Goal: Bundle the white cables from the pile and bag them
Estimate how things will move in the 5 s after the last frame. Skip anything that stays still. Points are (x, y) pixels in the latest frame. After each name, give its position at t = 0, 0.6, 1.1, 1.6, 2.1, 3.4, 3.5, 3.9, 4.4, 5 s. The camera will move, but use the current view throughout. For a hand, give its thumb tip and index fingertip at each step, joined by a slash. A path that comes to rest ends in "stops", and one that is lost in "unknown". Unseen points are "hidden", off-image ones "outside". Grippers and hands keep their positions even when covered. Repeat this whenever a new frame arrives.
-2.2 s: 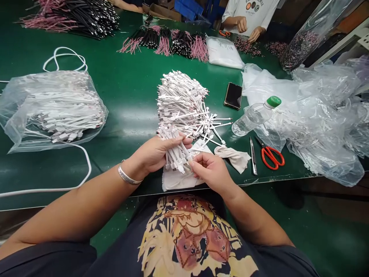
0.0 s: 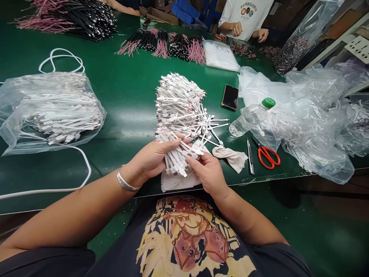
left hand: (181, 142)/(184, 137) (181, 143)/(185, 138) (182, 145)/(188, 143) (183, 144)/(189, 142) stops
right hand: (188, 159)/(186, 155) (193, 159)/(194, 161) (193, 174)/(185, 171) (194, 163)/(191, 158) (195, 160)/(187, 164) (191, 164)/(187, 164) (191, 165)/(187, 164) (193, 157)/(192, 163) (187, 164)/(186, 164) (192, 159)/(196, 165)

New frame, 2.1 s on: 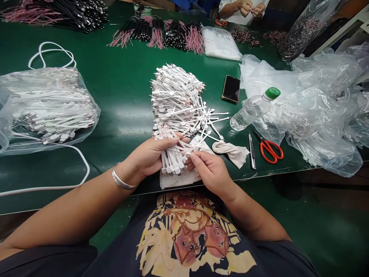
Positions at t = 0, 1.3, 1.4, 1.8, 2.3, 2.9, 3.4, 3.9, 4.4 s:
right hand: (192, 157)/(185, 161) (189, 161)/(185, 161) (189, 162)/(184, 161) (190, 154)/(190, 160) (184, 161)/(184, 161) (189, 156)/(194, 162) (185, 163)/(185, 165) (189, 161)/(186, 168) (192, 158)/(188, 164)

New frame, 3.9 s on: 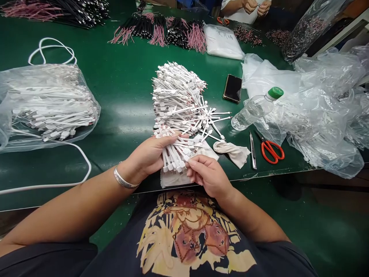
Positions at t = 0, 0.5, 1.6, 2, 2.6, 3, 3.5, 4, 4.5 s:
handful of short white cables: (175, 150) (175, 150) (174, 149) (175, 151) (177, 164) stops
left hand: (180, 138)/(188, 136) (181, 138)/(187, 137) (179, 137)/(186, 133) (178, 136)/(185, 132) (177, 150)/(183, 142) (176, 152)/(183, 142) (176, 152)/(180, 142) stops
right hand: (190, 160)/(187, 167) (193, 157)/(189, 164) (190, 161)/(185, 167) (192, 163)/(190, 167) (185, 181)/(184, 179) (187, 173)/(185, 177) (189, 173)/(187, 179) (189, 177)/(188, 181) (192, 171)/(188, 177)

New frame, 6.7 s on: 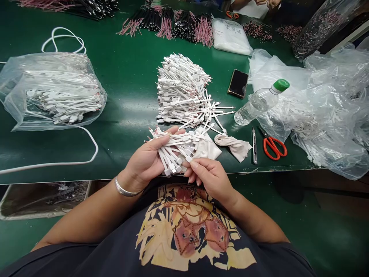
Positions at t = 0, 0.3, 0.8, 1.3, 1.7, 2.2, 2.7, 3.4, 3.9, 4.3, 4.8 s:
right hand: (191, 163)/(184, 170) (193, 162)/(184, 168) (184, 166)/(184, 172) (185, 167)/(185, 173) (191, 159)/(187, 165) (180, 172)/(178, 172) (183, 172)/(180, 177) (188, 166)/(183, 169) (192, 158)/(190, 164) (180, 168)/(180, 165) (182, 166)/(185, 166)

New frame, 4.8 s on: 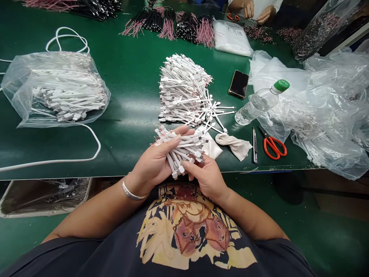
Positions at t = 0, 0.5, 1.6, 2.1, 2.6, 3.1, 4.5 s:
right hand: (184, 163)/(186, 164) (186, 166)/(186, 167) (183, 169)/(180, 175) (186, 168)/(183, 176) (189, 161)/(184, 169) (181, 173)/(180, 175) (181, 169)/(177, 174)

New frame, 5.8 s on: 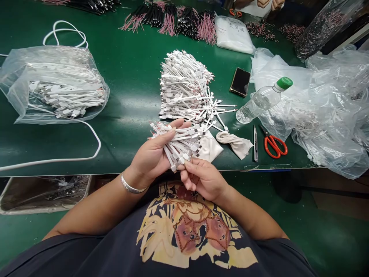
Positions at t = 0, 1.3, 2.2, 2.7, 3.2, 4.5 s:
right hand: (184, 164)/(179, 170) (187, 161)/(184, 165) (180, 163)/(179, 165) (182, 166)/(184, 170) (183, 166)/(188, 171) (180, 173)/(177, 176)

